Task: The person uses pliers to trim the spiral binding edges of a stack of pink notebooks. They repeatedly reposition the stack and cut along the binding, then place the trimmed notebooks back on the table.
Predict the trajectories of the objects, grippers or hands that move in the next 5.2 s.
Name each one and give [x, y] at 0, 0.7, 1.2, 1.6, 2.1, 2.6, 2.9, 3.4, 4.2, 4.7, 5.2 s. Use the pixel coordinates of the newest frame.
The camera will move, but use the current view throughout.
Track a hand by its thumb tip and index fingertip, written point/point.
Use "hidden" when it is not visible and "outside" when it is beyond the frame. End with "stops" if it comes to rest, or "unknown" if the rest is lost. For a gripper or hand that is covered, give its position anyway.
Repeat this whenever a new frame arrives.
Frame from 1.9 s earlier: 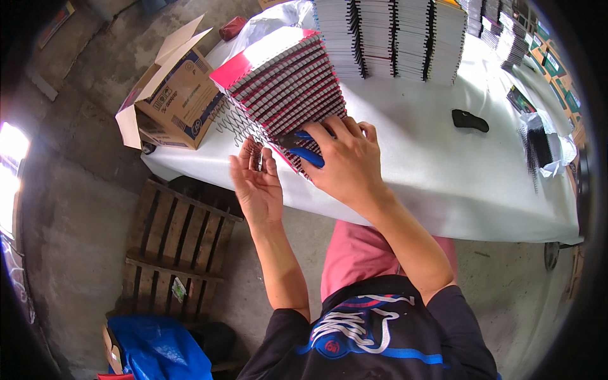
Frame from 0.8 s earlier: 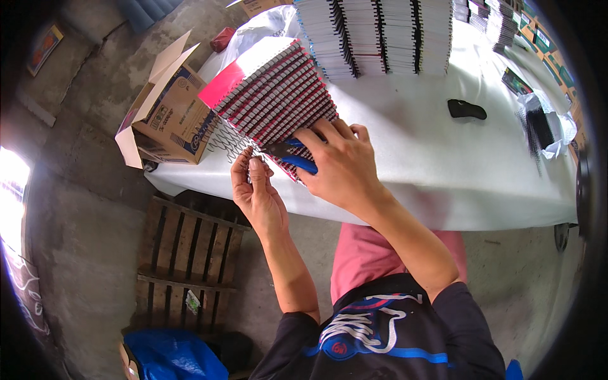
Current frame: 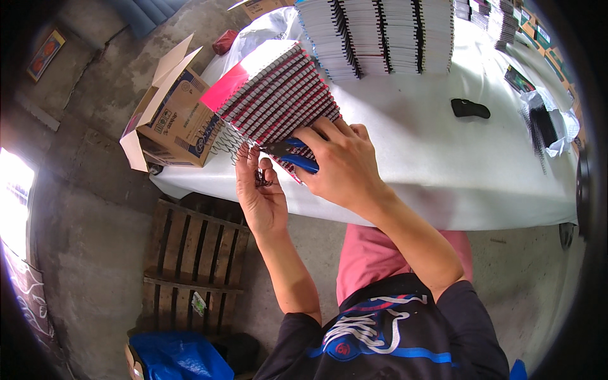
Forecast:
blue-handled cutting pliers: [289, 153] [286, 151] [289, 152] [278, 148] [283, 138] [279, 143] [279, 133] [279, 135] [268, 133] [281, 122] [262, 121]
bunch of black spiral wire offcuts: [261, 178] [256, 186] [251, 173] [248, 173] [240, 173] [249, 170] [242, 162] [239, 162] [241, 164] [224, 170] [216, 161]
left hand: [230, 166]/[246, 151] [242, 162]/[240, 150] [226, 169]/[239, 152] [232, 153]/[233, 145] [232, 150]/[230, 140] [229, 154]/[230, 140] [215, 157]/[230, 135] [212, 152]/[225, 137] [214, 150]/[220, 132] [196, 157]/[207, 137] [221, 134]/[216, 120]
right hand: [301, 162]/[304, 140] [297, 162]/[303, 138] [300, 160]/[302, 136] [292, 157]/[293, 134] [292, 151]/[296, 125] [288, 155]/[296, 138] [288, 144]/[295, 117] [284, 146]/[295, 128] [281, 140]/[286, 122] [299, 137]/[290, 102] [280, 134]/[277, 97]

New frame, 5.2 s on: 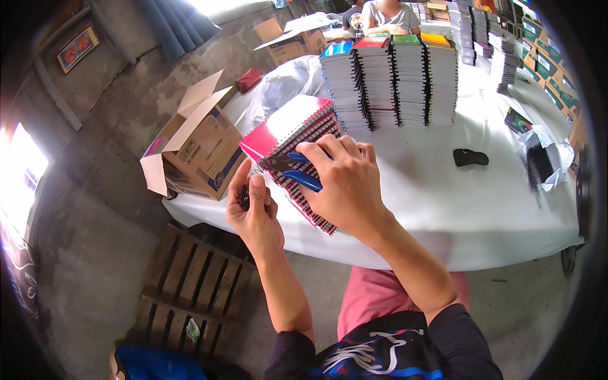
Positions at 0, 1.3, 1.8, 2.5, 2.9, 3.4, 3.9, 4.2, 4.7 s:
blue-handled cutting pliers: [290, 168] [425, 221] [426, 223] [413, 222] [406, 258] [477, 273] [439, 325] [437, 301] [455, 287]
bunch of black spiral wire offcuts: [246, 198] [229, 202] [254, 97] hidden hidden hidden hidden hidden hidden
left hand: [254, 175]/[249, 161] [219, 181]/[219, 172] [260, 92]/[250, 87] [224, 115]/[210, 114] [319, 268]/[341, 265] [352, 212]/[358, 207] [355, 219]/[360, 212] [355, 220]/[360, 211] [356, 229]/[367, 223]
right hand: [304, 180]/[305, 149] [424, 225]/[428, 210] [425, 227]/[429, 212] [418, 222]/[418, 210] [400, 265]/[403, 246] [466, 284]/[477, 275] [432, 325]/[438, 322] [429, 303]/[434, 300] [425, 341]/[430, 339]

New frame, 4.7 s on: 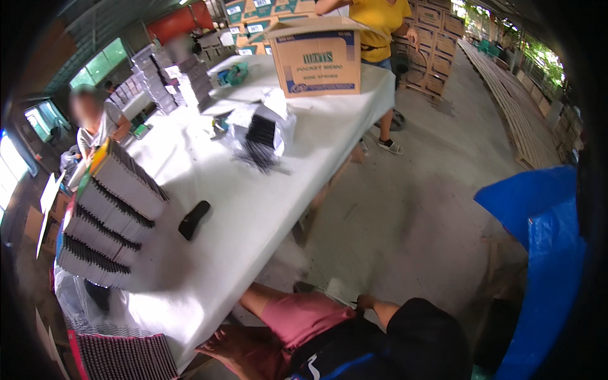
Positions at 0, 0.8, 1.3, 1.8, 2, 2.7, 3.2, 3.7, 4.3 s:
blue-handled cutting pliers: [313, 280] [287, 246] [205, 263] [205, 263] [205, 263] [205, 263] [205, 263] [205, 263] [171, 289]
left hand: [196, 343]/[200, 327] [239, 325]/[240, 320] [227, 345]/[228, 330] [221, 374]/[228, 342] [227, 374]/[227, 340] [269, 369]/[224, 339] outside/[232, 369] outside outside/[85, 364]
right hand: [356, 312]/[358, 305] [283, 253]/[284, 237] [181, 319]/[160, 281] outside/[166, 360] outside/[170, 359] outside/[188, 373] [184, 214]/[167, 198] [213, 264]/[199, 226] [175, 303]/[160, 286]

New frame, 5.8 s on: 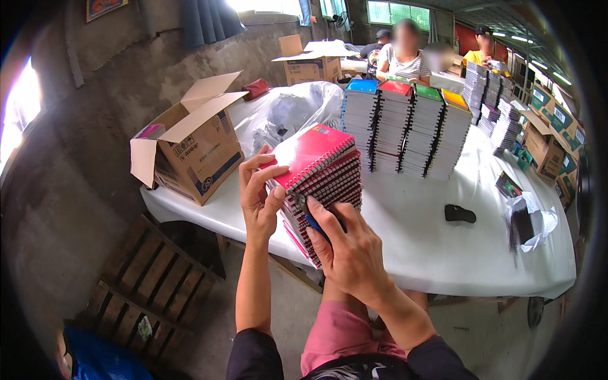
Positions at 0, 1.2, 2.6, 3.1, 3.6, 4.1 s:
blue-handled cutting pliers: [311, 218] [315, 224] [314, 231] [325, 232] [322, 232] [318, 233]
left hand: [283, 188]/[284, 169] [271, 190]/[279, 169] [263, 187]/[270, 166] unknown
right hand: [312, 229]/[311, 204] [318, 234]/[310, 220] [310, 243]/[308, 223] [314, 250]/[319, 220] [310, 246]/[318, 217] [305, 247]/[316, 220]

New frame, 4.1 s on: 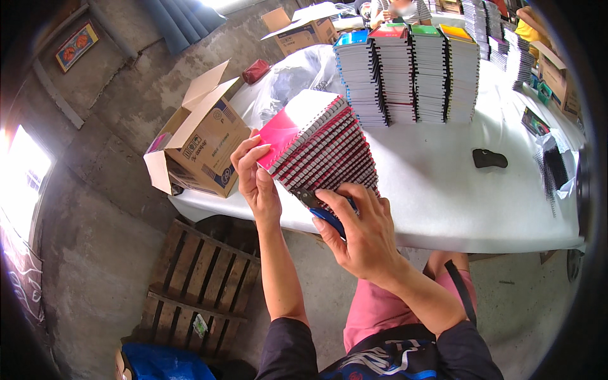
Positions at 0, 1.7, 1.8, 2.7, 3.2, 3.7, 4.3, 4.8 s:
blue-handled cutting pliers: [323, 209] [331, 212] [330, 212] [332, 216] [331, 225] [335, 218] [327, 237] [355, 222]
right hand: [317, 225]/[322, 194] [326, 228]/[332, 197] [325, 229]/[331, 197] [330, 231]/[335, 203] [331, 223]/[326, 218] [332, 230]/[336, 206] [324, 229]/[320, 230] [350, 233]/[355, 207]

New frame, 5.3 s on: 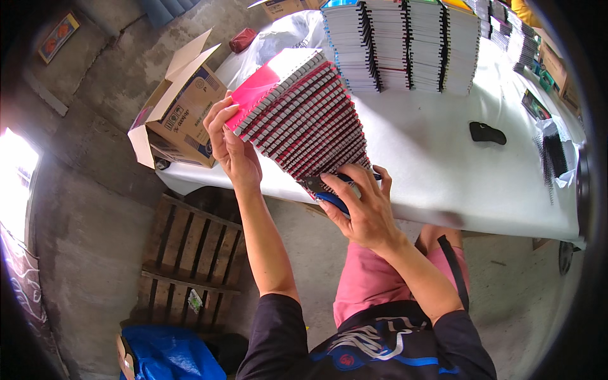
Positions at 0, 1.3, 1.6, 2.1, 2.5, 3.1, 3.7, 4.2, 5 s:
blue-handled cutting pliers: [327, 191] [323, 195] [321, 183] [320, 175] [321, 190] [308, 201] [361, 200] [341, 194] [325, 211]
left hand: [223, 132]/[236, 108] [228, 136]/[229, 106] [227, 135]/[230, 106] [228, 135]/[229, 106] [227, 137]/[229, 108] [212, 135]/[214, 110] [228, 141]/[230, 105] [224, 134]/[224, 104] [223, 137]/[221, 106]
right hand: [323, 206]/[326, 178] [320, 205]/[325, 184] [317, 197]/[320, 173] [323, 187]/[317, 176] [314, 201]/[318, 180] [305, 188]/[301, 191] [352, 210]/[355, 187] [339, 210]/[332, 186] [322, 208]/[316, 190]

